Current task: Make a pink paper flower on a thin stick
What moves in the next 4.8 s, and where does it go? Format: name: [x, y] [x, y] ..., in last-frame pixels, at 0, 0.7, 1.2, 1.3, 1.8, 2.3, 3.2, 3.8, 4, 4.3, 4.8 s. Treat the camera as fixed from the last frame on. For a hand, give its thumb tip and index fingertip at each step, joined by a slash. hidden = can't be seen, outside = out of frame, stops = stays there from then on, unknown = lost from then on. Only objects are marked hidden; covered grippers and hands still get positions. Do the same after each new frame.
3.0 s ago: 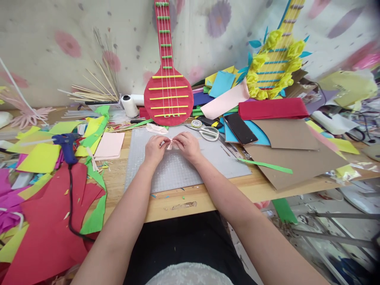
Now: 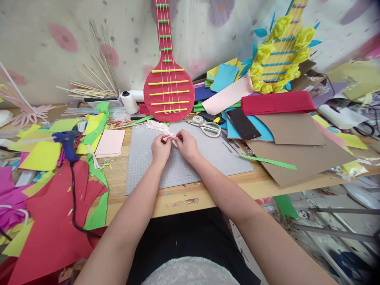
left hand: [171, 138]/[170, 137] [170, 138]/[170, 139] [168, 136]/[168, 139] [167, 136]/[167, 139] [166, 136]/[165, 140] [166, 135]/[167, 139] [158, 135]/[160, 134] [163, 137]/[164, 136] [168, 138]/[163, 134] [179, 145]/[178, 137] [169, 141]/[169, 136]
right hand: [175, 137]/[175, 138] [175, 138]/[173, 139] [172, 138]/[172, 141] [171, 139]/[171, 140] [172, 140]/[166, 138] [173, 139]/[168, 138] [180, 137]/[179, 136] [175, 141]/[176, 139] [179, 137]/[180, 136] [180, 138]/[180, 136] [181, 139]/[178, 138]

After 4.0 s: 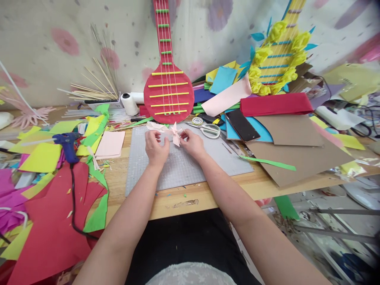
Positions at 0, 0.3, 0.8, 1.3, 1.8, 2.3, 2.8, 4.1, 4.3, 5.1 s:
left hand: [168, 140]/[163, 135] [178, 147]/[177, 138] [169, 142]/[169, 138] [172, 144]/[174, 136] [172, 141]/[176, 136] [170, 142]/[176, 139] [172, 145]/[175, 141] [172, 142]/[166, 132] [173, 142]/[167, 133] [173, 141]/[172, 141]

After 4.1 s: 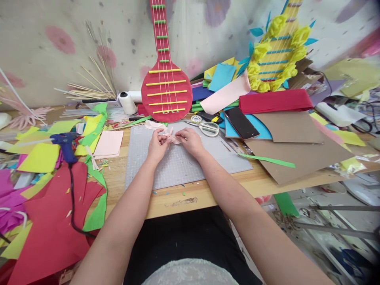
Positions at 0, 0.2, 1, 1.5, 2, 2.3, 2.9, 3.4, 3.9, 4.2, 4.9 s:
left hand: [170, 140]/[165, 131] [171, 141]/[165, 132] [171, 140]/[170, 139] [169, 140]/[168, 141] [169, 141]/[168, 143] [169, 139]/[168, 143] [169, 139]/[168, 140] [169, 139]/[167, 141] [172, 138]/[169, 138] stops
right hand: [178, 136]/[175, 136] [176, 138]/[174, 138] [173, 137]/[177, 141] [171, 143]/[170, 140] [171, 143]/[172, 142] [171, 142]/[172, 143] [172, 140]/[172, 141] [172, 141]/[173, 142] [175, 135]/[175, 138] [175, 135]/[174, 138] [171, 137]/[171, 139]

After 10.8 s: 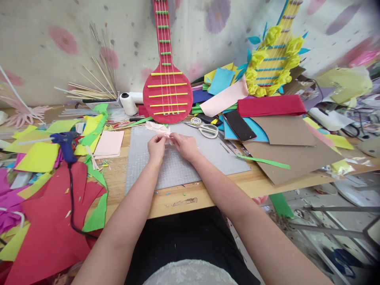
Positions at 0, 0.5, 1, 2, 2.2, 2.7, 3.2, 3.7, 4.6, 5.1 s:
pink paper flower on a stick: [167, 137] [168, 137] [169, 136] [168, 134] [169, 135] [165, 133] [163, 134] [163, 134] [160, 130] [175, 135]
thin wooden curling stick: hidden hidden hidden hidden hidden hidden [173, 141] [173, 140] [182, 129] [179, 128]
left hand: [166, 136]/[167, 139] [166, 136]/[167, 138] [169, 138]/[167, 137] [167, 139]/[166, 138] [168, 139]/[167, 139] [165, 139]/[164, 139] [163, 138]/[162, 138] [163, 137]/[161, 138] [156, 135]/[156, 134] [161, 137]/[156, 130]
right hand: [173, 139]/[170, 137] [174, 140]/[169, 137] [174, 138]/[173, 135] [171, 139]/[171, 138] [171, 139]/[172, 138] [170, 139]/[171, 137] [170, 141]/[174, 140] [171, 142]/[174, 140] [179, 136]/[181, 136] [178, 138]/[179, 137]

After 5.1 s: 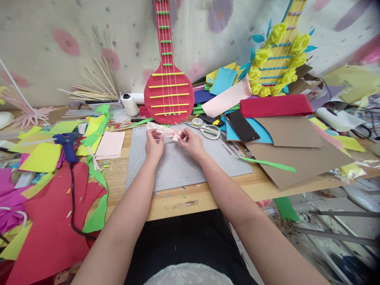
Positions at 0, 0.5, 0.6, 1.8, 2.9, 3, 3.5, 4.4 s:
left hand: [162, 137]/[157, 130] [172, 140]/[171, 135] [169, 140]/[168, 135] [172, 141]/[170, 133] [170, 144]/[173, 132] stops

